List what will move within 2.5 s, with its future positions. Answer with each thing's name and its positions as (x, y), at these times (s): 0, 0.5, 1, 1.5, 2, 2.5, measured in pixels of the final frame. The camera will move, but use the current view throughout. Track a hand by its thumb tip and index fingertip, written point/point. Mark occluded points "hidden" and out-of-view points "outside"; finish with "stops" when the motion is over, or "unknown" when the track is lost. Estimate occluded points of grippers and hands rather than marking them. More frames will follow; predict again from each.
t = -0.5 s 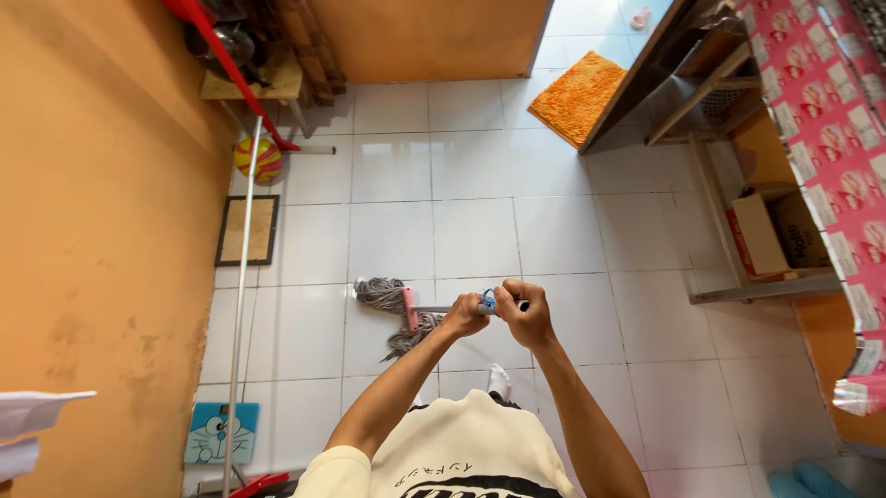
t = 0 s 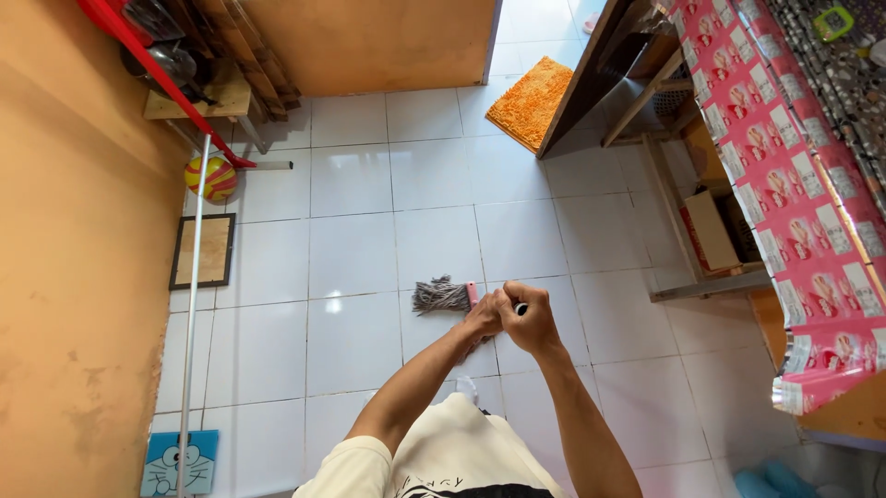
grey string mop with pink clamp: (468, 296) (427, 303) (324, 312) (278, 315) (359, 294) (480, 264)
left hand: (517, 314)/(510, 310) (478, 312)/(474, 313) (389, 314)/(387, 315) (352, 317)/(354, 318) (428, 297)/(432, 299) (521, 288)/(514, 283)
right hand: (500, 290)/(513, 309) (483, 284)/(498, 305) (391, 289)/(403, 307) (358, 293)/(370, 310) (442, 263)/(449, 283) (496, 247)/(505, 266)

